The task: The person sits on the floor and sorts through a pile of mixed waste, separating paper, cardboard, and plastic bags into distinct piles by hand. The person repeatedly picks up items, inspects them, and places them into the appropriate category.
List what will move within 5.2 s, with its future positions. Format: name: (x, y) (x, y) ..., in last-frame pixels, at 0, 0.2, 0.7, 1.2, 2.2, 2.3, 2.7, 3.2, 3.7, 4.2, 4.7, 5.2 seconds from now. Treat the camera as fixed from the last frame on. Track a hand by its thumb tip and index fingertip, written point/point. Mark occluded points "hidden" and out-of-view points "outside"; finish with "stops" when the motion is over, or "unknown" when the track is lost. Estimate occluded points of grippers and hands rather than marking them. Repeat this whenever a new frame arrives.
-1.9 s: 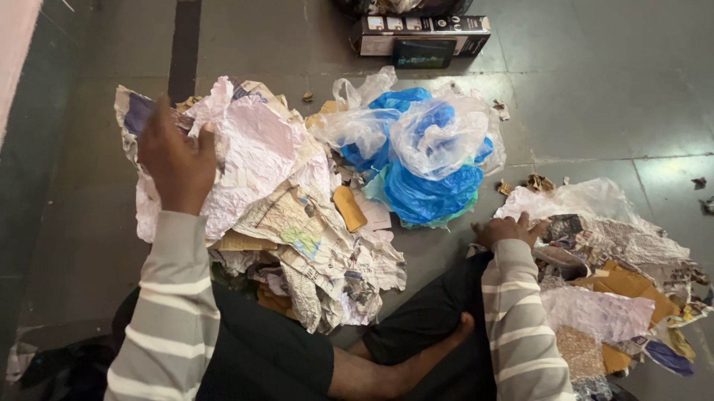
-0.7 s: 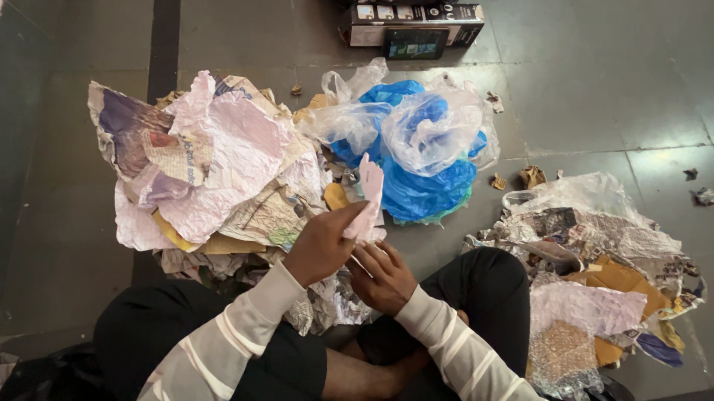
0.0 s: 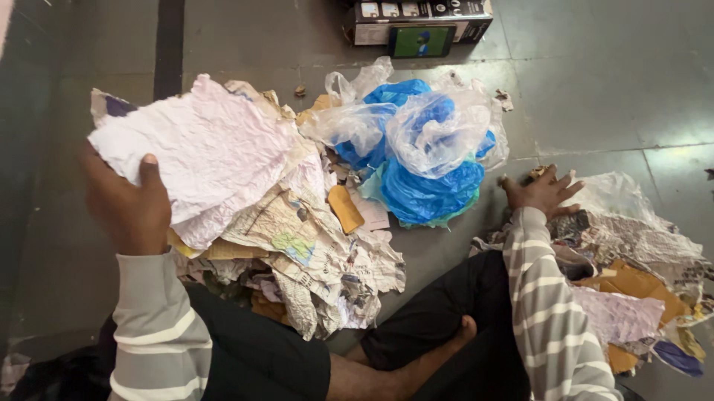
crumpled brown paper: (538, 173) (530, 177) (515, 168) (389, 244) (232, 286) stops
translucent white plastic bag: (611, 196) (611, 196) (611, 196) (611, 196) (611, 196) (611, 196) (608, 191) (596, 172) (393, 218) (399, 245) (402, 243) (447, 108)
left hand: (150, 162)/(103, 140) (157, 159)/(88, 137) (152, 147)/(96, 131) (246, 167)/(200, 128) (237, 156)/(212, 132) (236, 155)/(214, 134) (237, 154)/(222, 140) (247, 157)/(236, 146) (370, 231)/(373, 209) (379, 279)/(394, 256) (387, 278)/(400, 261) (376, 239)/(384, 217)
right hand: (504, 180)/(556, 167) (506, 182)/(554, 168) (505, 175)/(523, 170) (376, 245)/(391, 223) (442, 215)/(446, 211) (481, 206)/(489, 198) (511, 191)/(536, 187) (524, 174)/(570, 167) (359, 281)/(350, 274) (408, 236)/(410, 219) (413, 237)/(411, 223) (420, 118)/(454, 90)

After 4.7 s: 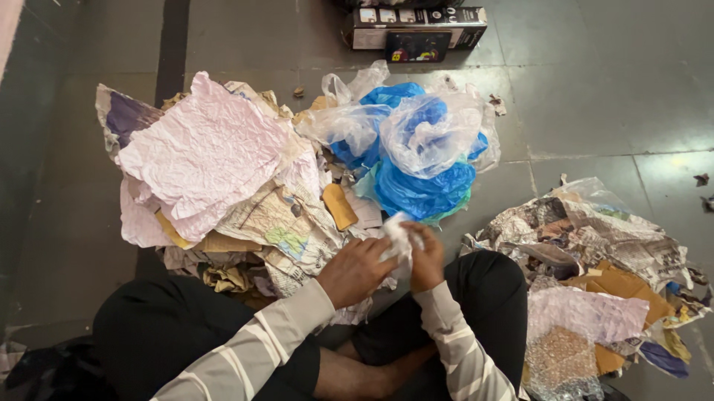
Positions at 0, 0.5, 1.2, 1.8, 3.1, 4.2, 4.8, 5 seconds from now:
translucent white plastic bag: (397, 236) (443, 108) (421, 148) (408, 137) (431, 146) stops
long crumpled newspaper piece: (533, 223) (533, 223) (533, 223) (533, 223) (548, 223) (479, 221) (398, 224) (330, 204)
left hand: (382, 273)/(396, 257) (372, 233)/(381, 212) (373, 231)/(380, 210) (365, 225)/(373, 202) (361, 222)/(366, 205) (381, 234)/(380, 209) (356, 228)/(366, 226) (284, 190)/(285, 206)
right hand: (408, 235)/(406, 222) (417, 119)/(450, 92) (402, 164)/(401, 138) (397, 148)/(436, 114) (489, 205)/(503, 211) (414, 248)/(446, 232) (386, 264)/(412, 245) (393, 259)/(422, 240)

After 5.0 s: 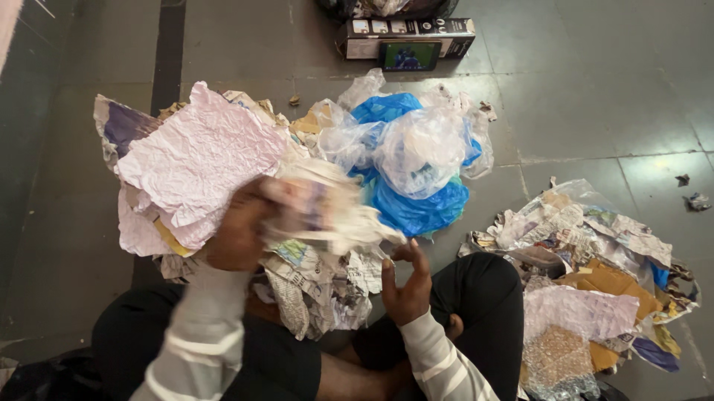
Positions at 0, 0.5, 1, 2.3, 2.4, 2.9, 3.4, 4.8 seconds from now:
long crumpled newspaper piece: (324, 208) (186, 174) (218, 188) (191, 201) stops
clear plastic bag: (575, 200) (575, 200) (575, 200) (468, 175) (446, 186) (387, 229) (405, 229) (385, 254)
torn curled newspaper scrap: hidden hidden hidden (542, 161) (520, 160) stops
left hand: (278, 195)/(280, 211) (108, 149)/(114, 142) (119, 147)/(64, 128) (328, 212)/(324, 196) (358, 231)/(354, 212) (362, 239)/(378, 235) (364, 249)/(369, 247) (378, 246)/(385, 228)
right hand: (386, 262)/(415, 243) (467, 210)/(481, 203) (502, 206)/(519, 200) (468, 220)/(514, 216) (447, 233)/(490, 227) (356, 286)/(381, 267) (447, 249)/(448, 234) (366, 302)/(429, 255)

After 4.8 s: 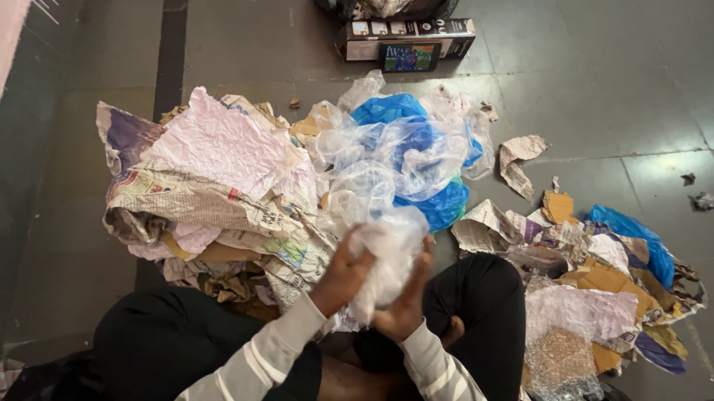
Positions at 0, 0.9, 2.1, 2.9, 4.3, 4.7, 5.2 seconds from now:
clear plastic bag: (385, 256) (469, 127) (402, 155) (405, 155) (413, 152) stops
torn curled newspaper scrap: (518, 162) (518, 162) (518, 162) (518, 162) (541, 158) (522, 208) (499, 186)
left hand: (378, 249)/(385, 230) (395, 209)/(358, 176) (386, 146)/(373, 148) (364, 209)/(371, 141) (347, 228)/(347, 188) (308, 213)/(302, 190) (333, 237)/(329, 218)
right hand: (367, 305)/(430, 257) (451, 156)/(489, 132) (421, 174)/(407, 145) (417, 191)/(430, 137) (530, 170)/(532, 168) (472, 230)/(501, 208) (503, 211)/(512, 199)

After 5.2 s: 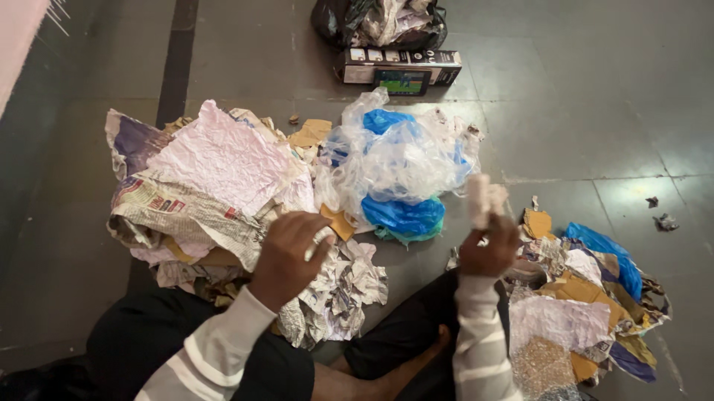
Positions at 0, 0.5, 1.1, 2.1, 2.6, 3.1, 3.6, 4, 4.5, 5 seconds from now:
torn curled newspaper scrap: (485, 200) (371, 271) (223, 198) (241, 196) (241, 196) hidden hidden hidden hidden hidden
purple and white newspaper scrap: (516, 248) (516, 248) (516, 248) (513, 219) (372, 245) (278, 159) (243, 181) stops
newspaper sheet with headline and photos: hidden hidden hidden hidden (523, 239) (529, 243) (532, 246) (551, 247) (494, 226) (370, 252)
small pale pink paper sheet: (582, 265) (582, 265) (582, 265) (582, 265) (582, 265) (582, 265) (582, 265) (582, 265) (508, 225) (458, 229)
left hand: (332, 240)/(329, 221) (359, 272)/(365, 253) (272, 225)/(235, 181) (275, 211)/(269, 199) (362, 269)/(365, 229) (229, 200)/(242, 179) (230, 206)/(201, 193) (218, 199)/(217, 186) (314, 228)/(314, 217) (351, 257)/(353, 250)
right hand: (488, 224)/(497, 213) (377, 279)/(391, 268) (444, 236)/(449, 227) (469, 221)/(498, 207) (347, 304)/(339, 297) (483, 212)/(494, 208) (493, 235)/(508, 241) (504, 224)/(526, 227) (467, 232)/(476, 229) (337, 302)/(340, 290)

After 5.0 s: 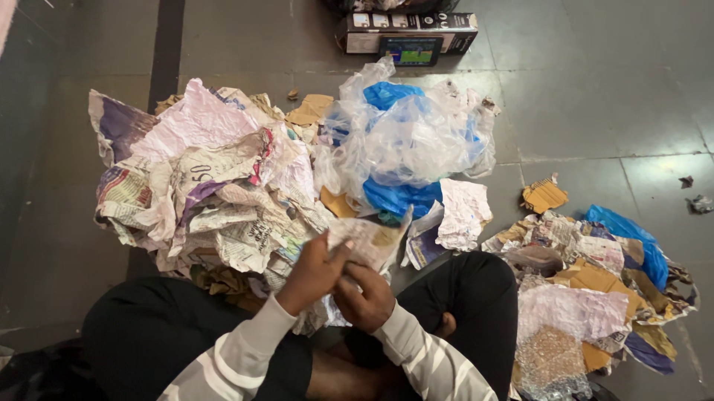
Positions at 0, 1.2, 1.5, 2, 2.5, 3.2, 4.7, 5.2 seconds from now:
newspaper sheet with headline and photos: (368, 242) (223, 172) stops
small pale pink paper sheet: (463, 214) (459, 203) (403, 190) (348, 207) (277, 162) (223, 167) stops
white paper piece: hidden hidden (371, 246) (368, 236) (365, 227) (355, 232) (182, 168) (190, 143)
small newspaper strip: hidden hidden (467, 231) (467, 231) (467, 231) (467, 231) (407, 241) hidden
left hand: (350, 244)/(353, 237) (184, 162)/(161, 151) (353, 241)/(344, 212) (333, 222)/(342, 221) (253, 184)/(254, 203) (262, 188)/(238, 165) (200, 174)/(160, 140) (277, 170)/(232, 136)
right hand: (337, 290)/(339, 278) (417, 224)/(451, 206) (375, 243)/(391, 223) (371, 258)/(364, 249) (388, 246)/(392, 222) (376, 245)/(371, 234) (376, 255)/(394, 254) (290, 253)/(317, 234)

